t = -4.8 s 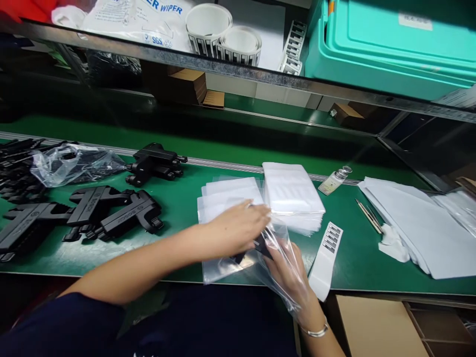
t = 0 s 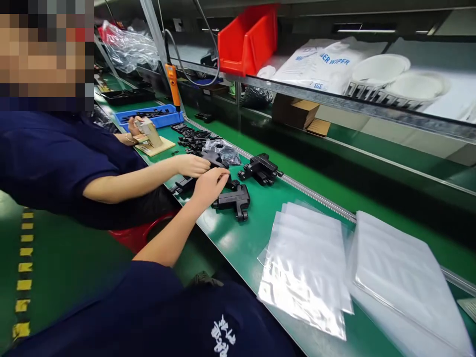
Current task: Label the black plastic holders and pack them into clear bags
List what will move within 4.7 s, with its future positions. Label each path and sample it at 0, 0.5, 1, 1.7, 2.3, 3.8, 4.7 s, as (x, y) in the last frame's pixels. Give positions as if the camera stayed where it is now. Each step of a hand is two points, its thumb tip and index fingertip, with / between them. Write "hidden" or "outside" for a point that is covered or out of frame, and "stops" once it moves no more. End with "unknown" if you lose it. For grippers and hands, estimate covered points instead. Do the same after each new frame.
black plastic holder: (215, 163) (218, 174) (280, 238) (325, 290) (324, 291) (302, 273) (313, 275)
left hand: (229, 177)/(233, 175) (216, 176)/(212, 166) unknown

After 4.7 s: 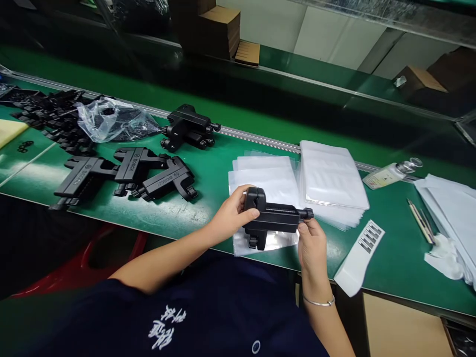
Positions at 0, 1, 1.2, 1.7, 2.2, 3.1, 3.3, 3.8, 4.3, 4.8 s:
black plastic holder: (272, 216) (266, 211) (260, 206) (262, 200) (290, 229) (277, 227) (273, 224) (251, 225) (262, 206) (268, 208)
white barcode label strip: (360, 257) (360, 257) (360, 257) (360, 257) (360, 257) (360, 257) (360, 257) (360, 257) (360, 257) (337, 269)
left hand: (261, 211)/(257, 191) (254, 204)/(250, 184) (243, 189)/(243, 180) (241, 178)/(246, 178) (279, 220)/(288, 191) (249, 219)/(263, 202) (248, 205)/(259, 212) (250, 193)/(257, 211) (265, 188)/(261, 185) (364, 267)/(358, 246)
right hand: (300, 219)/(293, 216) (294, 214)/(290, 214) (294, 218)/(279, 216) (284, 234)/(293, 204) (301, 225)/(282, 220) (314, 242)/(303, 220) (306, 227)/(296, 224) (253, 238)/(263, 223) (358, 279)/(370, 276) (349, 299)/(352, 279)

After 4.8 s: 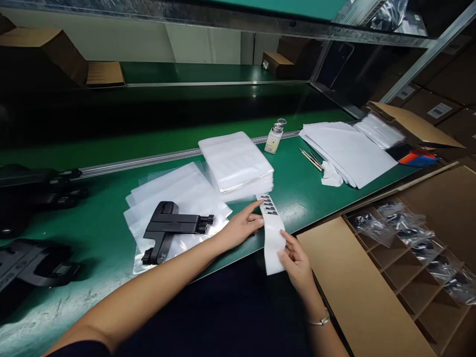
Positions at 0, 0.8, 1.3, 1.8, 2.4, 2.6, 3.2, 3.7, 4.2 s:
white barcode label strip: (271, 232) (261, 226) (257, 226) (255, 230) (253, 190) stops
small barcode label: (271, 212) (269, 222) (256, 218) (275, 215) (244, 179) (185, 227) (180, 230) stops
left hand: (267, 222)/(267, 206) (262, 226)/(272, 218) (253, 222)/(261, 217) (247, 228)/(251, 215) (163, 215)/(179, 207) (163, 225)/(176, 212) (167, 231)/(178, 214) (166, 231)/(178, 214) (164, 241)/(179, 235)
right hand: (279, 252)/(278, 233) (277, 226)/(275, 221) (280, 222)/(272, 215) (279, 217)/(279, 219) (244, 183)/(246, 182) (192, 216)/(197, 224) (183, 218)/(189, 226) (181, 218)/(188, 226) (186, 216)/(191, 222)

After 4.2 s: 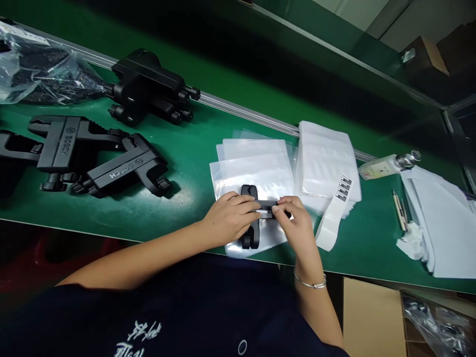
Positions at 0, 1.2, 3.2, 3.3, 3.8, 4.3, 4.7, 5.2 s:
black plastic holder: (260, 210) (328, 221) (308, 254) (287, 254) (267, 231) (261, 244) (270, 229) (293, 219)
small barcode label: (264, 212) hidden hidden (300, 247) (272, 230) (266, 240) (271, 226) (288, 212)
clear plastic bag: (253, 210) (253, 210) (250, 179) (251, 185) (251, 191) (262, 197) (244, 182) (256, 189)
left hand: (249, 217)/(260, 218) (255, 231)/(265, 229) (228, 189)/(227, 193) (236, 195)/(232, 199) (244, 200)/(244, 206) (244, 210)/(242, 214) (249, 212)/(251, 210) (277, 216)/(288, 205)
right hand: (279, 207)/(277, 213) (343, 235)/(328, 220) (326, 262)/(313, 235) (311, 266)/(302, 239) (284, 244)/(287, 225) (283, 255)/(279, 230) (285, 240)/(288, 221) (292, 230)/(299, 214)

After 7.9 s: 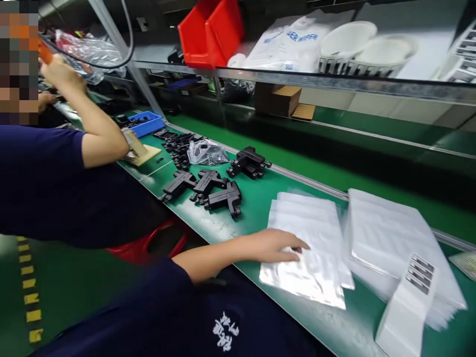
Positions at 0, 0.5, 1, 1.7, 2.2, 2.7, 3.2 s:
black plastic holder: (225, 197) (229, 195) (298, 245) (329, 282) (323, 277) (299, 265) (292, 255)
left hand: (297, 256)/(308, 247) (224, 201)/(229, 186) unknown

